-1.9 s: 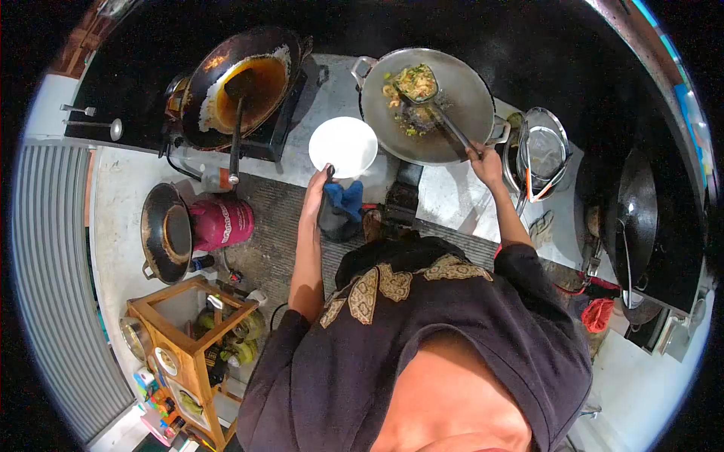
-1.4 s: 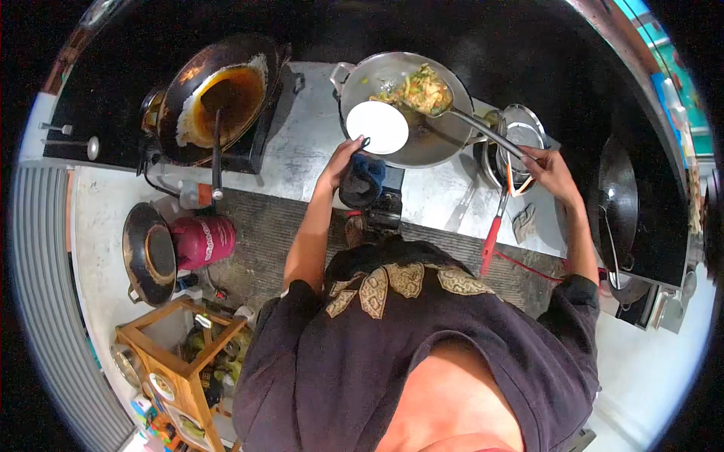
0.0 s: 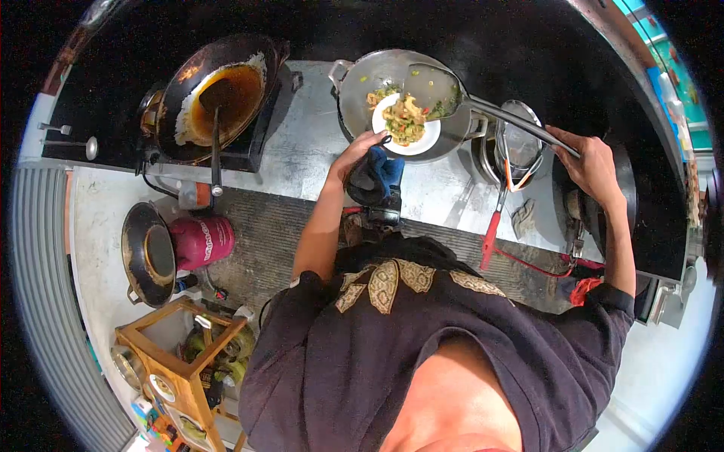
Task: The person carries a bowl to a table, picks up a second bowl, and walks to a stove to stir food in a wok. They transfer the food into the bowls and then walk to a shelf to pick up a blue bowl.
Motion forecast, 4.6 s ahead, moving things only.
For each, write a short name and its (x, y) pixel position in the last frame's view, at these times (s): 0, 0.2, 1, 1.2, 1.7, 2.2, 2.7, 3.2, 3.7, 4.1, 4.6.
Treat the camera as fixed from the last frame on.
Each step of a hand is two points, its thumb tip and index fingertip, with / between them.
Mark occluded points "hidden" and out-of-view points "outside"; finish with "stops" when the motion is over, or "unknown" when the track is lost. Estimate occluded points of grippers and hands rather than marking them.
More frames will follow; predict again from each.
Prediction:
white bowl: (406, 123) (399, 119) (341, 144) (328, 162) (323, 176) (334, 168) (334, 172) (332, 168) (330, 158) (334, 149) (349, 131)
long metal wok spatula: (480, 106) (477, 106) (468, 98) (461, 87) (394, 64) (440, 62) (415, 78) (439, 125) (413, 102) (410, 105) (430, 103)
left hand: (384, 131)/(392, 138) (379, 130)/(388, 137) (324, 160)/(327, 164) (313, 181)/(318, 181) (309, 197)/(314, 197) (318, 189)/(323, 189) (321, 194)/(323, 192) (318, 187)/(320, 187) (312, 180)/(311, 179) (324, 166)/(326, 163) (340, 146)/(343, 144)
right hand: (560, 147)/(555, 128) (560, 147)/(553, 127) (518, 98)/(515, 92) (498, 80)/(496, 76) (439, 47)/(437, 42) (476, 47)/(476, 42) (458, 54)/(457, 47) (480, 115)/(495, 118) (454, 117)/(458, 116) (451, 123)/(452, 123) (483, 132)/(486, 130)

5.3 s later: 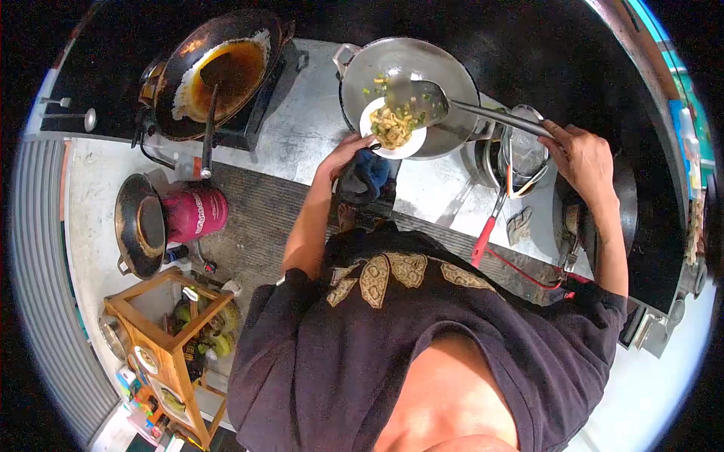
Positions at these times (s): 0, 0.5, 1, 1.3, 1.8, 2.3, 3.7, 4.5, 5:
white bowl: (393, 128) (388, 121) (386, 113) (380, 115) (334, 155) (315, 163) (379, 115) (409, 128) (392, 121)
long metal wok spatula: (469, 108) (456, 98) (468, 90) (479, 84) (477, 90) (424, 92) (467, 86) (474, 90) (482, 90)
left hand: (370, 135)/(374, 138) (367, 132)/(372, 136) (369, 127)/(375, 132) (363, 128)/(369, 132) (324, 173)/(326, 171) (307, 183)/(312, 180) (363, 128)/(366, 130) (389, 136)/(394, 139) (371, 134)/(376, 136)
right hand: (548, 141)/(548, 124) (543, 142)/(543, 120) (549, 132)/(553, 116) (551, 118)/(555, 112) (509, 83)/(519, 76) (469, 100)/(473, 96) (539, 99)/(541, 95) (557, 107)/(558, 91) (557, 107)/(563, 103)

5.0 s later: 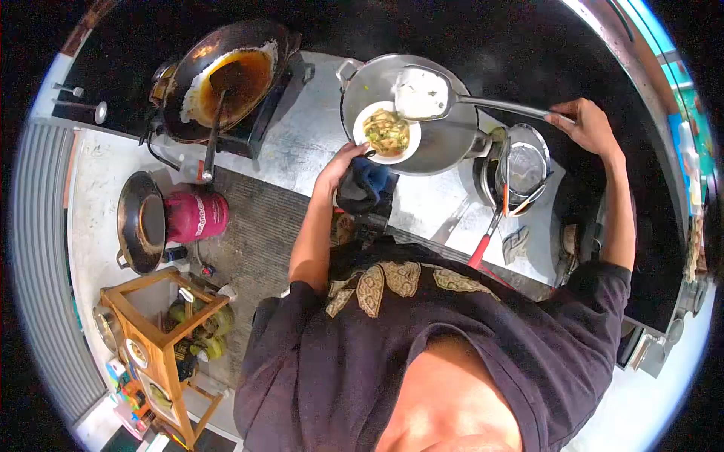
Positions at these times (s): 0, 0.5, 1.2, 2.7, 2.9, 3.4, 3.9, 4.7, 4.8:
white bowl: (387, 132) (330, 163) (317, 150) (311, 136) (307, 145) (301, 156) (306, 153) (314, 152) (314, 153)
long metal wok spatula: (475, 101) (467, 114) (408, 110) (406, 109) (411, 108) (404, 106) (399, 103) (428, 73) (418, 64)
left hand: (366, 144)/(371, 147) (316, 180)/(320, 177) (304, 165)/(309, 165) (298, 148)/(302, 152) (294, 157)/(299, 159) (289, 171)/(293, 170) (289, 167)/(295, 168) (297, 167)/(302, 165) (296, 167)/(303, 166)
right hand: (551, 117)/(559, 113) (501, 100)/(517, 95) (457, 115)/(459, 113) (462, 103)/(468, 97) (463, 109)/(472, 107) (457, 108)/(465, 106) (451, 110)/(458, 109) (475, 85)/(484, 84) (466, 70)/(470, 68)

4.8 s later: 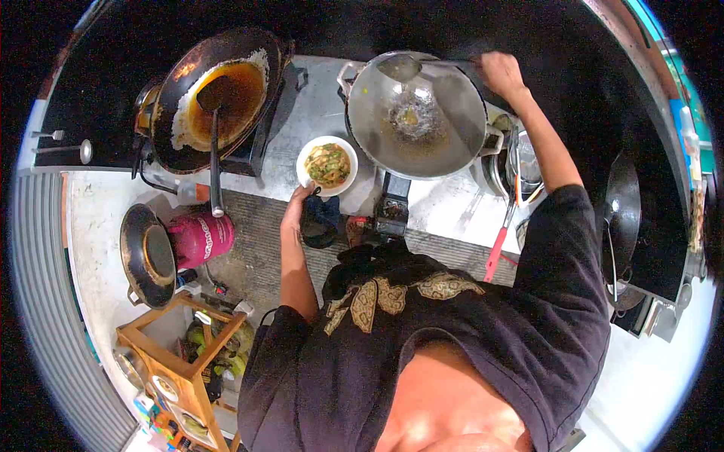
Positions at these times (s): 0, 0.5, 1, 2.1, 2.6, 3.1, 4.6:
white bowl: (327, 166) (329, 169) (337, 169) (336, 170) (337, 163) (338, 162) (358, 159)
long metal wok spatula: (430, 62) (423, 79) (433, 84) (422, 109) (414, 117) (393, 117) (452, 112)
left hand: (311, 184)/(316, 181) (312, 188)/(319, 185) (324, 186)/(327, 184) (328, 187)/(330, 185) (329, 178)/(331, 179) (329, 176)/(332, 176) (347, 182)/(352, 180)
right hand: (481, 68)/(485, 65) (464, 56)/(465, 56) (466, 57)/(470, 50) (463, 92)/(474, 90) (460, 103)/(471, 104) (448, 95)/(457, 90) (528, 140)/(532, 142)

